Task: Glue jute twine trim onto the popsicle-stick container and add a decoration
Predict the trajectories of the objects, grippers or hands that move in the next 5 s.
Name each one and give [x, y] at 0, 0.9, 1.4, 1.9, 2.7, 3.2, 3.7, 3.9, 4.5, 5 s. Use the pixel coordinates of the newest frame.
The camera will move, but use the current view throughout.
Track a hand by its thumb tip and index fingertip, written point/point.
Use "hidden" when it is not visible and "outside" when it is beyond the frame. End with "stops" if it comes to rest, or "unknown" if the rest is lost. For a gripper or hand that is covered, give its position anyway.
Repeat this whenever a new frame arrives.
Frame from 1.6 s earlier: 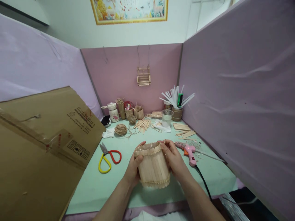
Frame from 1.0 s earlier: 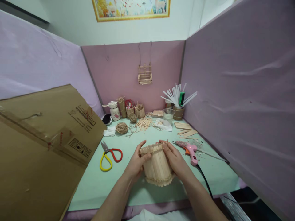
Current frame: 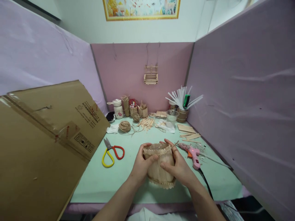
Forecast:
popsicle-stick container: [159, 165] [157, 163] [154, 159] [151, 155] [149, 153] [147, 153] stops
pink hot glue gun: [193, 153] [193, 153] [193, 153] [193, 153] [188, 144] [185, 164] [172, 172] [171, 175] stops
braided jute twine trim: [158, 152] [155, 148] [139, 151] [128, 158] [131, 159] [142, 165] [145, 168] [141, 167] [143, 168] [143, 169]
left hand: [157, 154]/[151, 145] [149, 151]/[149, 141] unknown
right hand: [161, 162]/[165, 139] [160, 152]/[163, 137] [140, 188]/[130, 172] [178, 164]/[172, 156] [185, 153]/[185, 150] [176, 172]/[170, 164] [166, 178]/[157, 162] [164, 181]/[153, 165] [165, 182]/[155, 167] [166, 181]/[156, 167]

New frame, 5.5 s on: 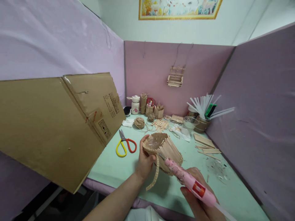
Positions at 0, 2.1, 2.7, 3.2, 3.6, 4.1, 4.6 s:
pink hot glue gun: [192, 183] hidden [199, 174] [200, 172] [201, 171] [207, 162] [208, 165]

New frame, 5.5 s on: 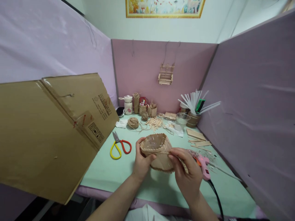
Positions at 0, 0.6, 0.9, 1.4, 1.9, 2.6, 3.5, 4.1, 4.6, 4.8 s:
popsicle-stick container: [158, 152] [161, 155] [162, 156] [162, 157] [163, 158] [165, 165] [165, 165] [165, 160] stops
braided jute twine trim: [161, 153] [166, 152] [167, 152] [167, 153] [166, 154] [164, 148] [166, 150] [167, 154] [170, 156] [170, 157]
left hand: [154, 156]/[144, 139] [156, 155]/[146, 140] [156, 156]/[147, 140] [157, 157]/[147, 140] [158, 158]/[148, 141] [154, 149]/[155, 145] [155, 147]/[155, 142] [163, 156]/[153, 139] [163, 157]/[153, 140] [161, 156]/[154, 140]
right hand: [172, 156]/[170, 153] [180, 146]/[178, 147] [179, 144]/[179, 147] [178, 144]/[178, 147] [176, 144]/[176, 147] [175, 145]/[167, 147] [170, 152]/[169, 143] [169, 154]/[174, 140] [170, 156]/[176, 140] [172, 157]/[177, 140]

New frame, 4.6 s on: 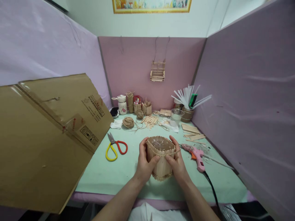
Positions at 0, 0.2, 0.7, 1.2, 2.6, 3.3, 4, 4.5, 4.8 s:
braided jute twine trim: [165, 153] [165, 154] [165, 152] [162, 153] [160, 152] [159, 152] [158, 153] stops
right hand: [165, 153]/[171, 136] [166, 153]/[172, 136] [166, 152]/[171, 137] [163, 153]/[170, 138] [165, 150]/[171, 137] [169, 152]/[168, 152] [169, 150]/[173, 148] [166, 151]/[168, 140] [165, 153]/[168, 140]

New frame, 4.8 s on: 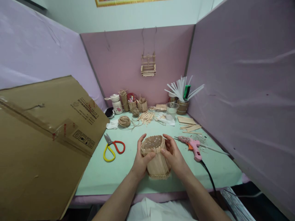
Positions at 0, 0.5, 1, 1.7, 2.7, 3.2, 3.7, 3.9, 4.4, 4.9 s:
popsicle-stick container: [156, 157] [158, 157] [159, 157] [155, 157] [151, 151] [147, 148] stops
pink hot glue gun: [194, 146] [194, 146] [194, 146] [194, 146] [193, 144] [179, 148] [177, 148] [180, 142] [184, 155] [181, 162]
braided jute twine trim: [154, 150] [156, 149] [157, 149] [153, 151] [149, 155] [145, 152] [144, 152] [144, 152] [144, 154] [143, 154]
left hand: [154, 152]/[145, 135] [151, 150]/[146, 135] [148, 149]/[147, 134] [154, 155]/[144, 133] [148, 162]/[138, 135] [146, 155]/[133, 134] [145, 155]/[132, 134] [145, 155]/[132, 135] [146, 159]/[133, 135] [145, 160]/[133, 135]
right hand: [160, 148]/[163, 135] [163, 146]/[165, 134] [165, 145]/[167, 133] [159, 149]/[166, 134] [190, 146]/[195, 153] [176, 150]/[181, 153] [174, 149]/[179, 155] [179, 143]/[181, 146] [177, 160]/[173, 160] [173, 169]/[165, 160]

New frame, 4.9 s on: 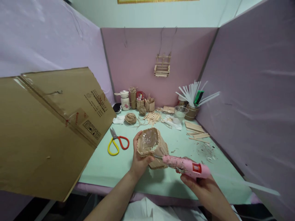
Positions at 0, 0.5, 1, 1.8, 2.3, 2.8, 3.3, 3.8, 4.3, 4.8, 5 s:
pink hot glue gun: [189, 168] [192, 168] [191, 168] [191, 168] [192, 166] [192, 165] [197, 157] [200, 152] [203, 155] stops
braided jute twine trim: [149, 153] [149, 153] [149, 153] [149, 153] [149, 154] [149, 153] [146, 151] [145, 149] [152, 152] stops
left hand: [152, 159]/[141, 133] [151, 159]/[141, 132] [152, 159]/[141, 133] [152, 159]/[141, 132] [151, 158]/[140, 132] [152, 158]/[141, 132] [150, 154]/[137, 133] [148, 150]/[137, 132] [153, 153]/[137, 133] [156, 155]/[139, 133] [156, 155]/[139, 134]
right hand: [180, 174]/[171, 163] [184, 172]/[176, 167] [183, 171]/[176, 166] [182, 172]/[178, 171] [183, 170]/[175, 160] [184, 169]/[176, 159] unknown

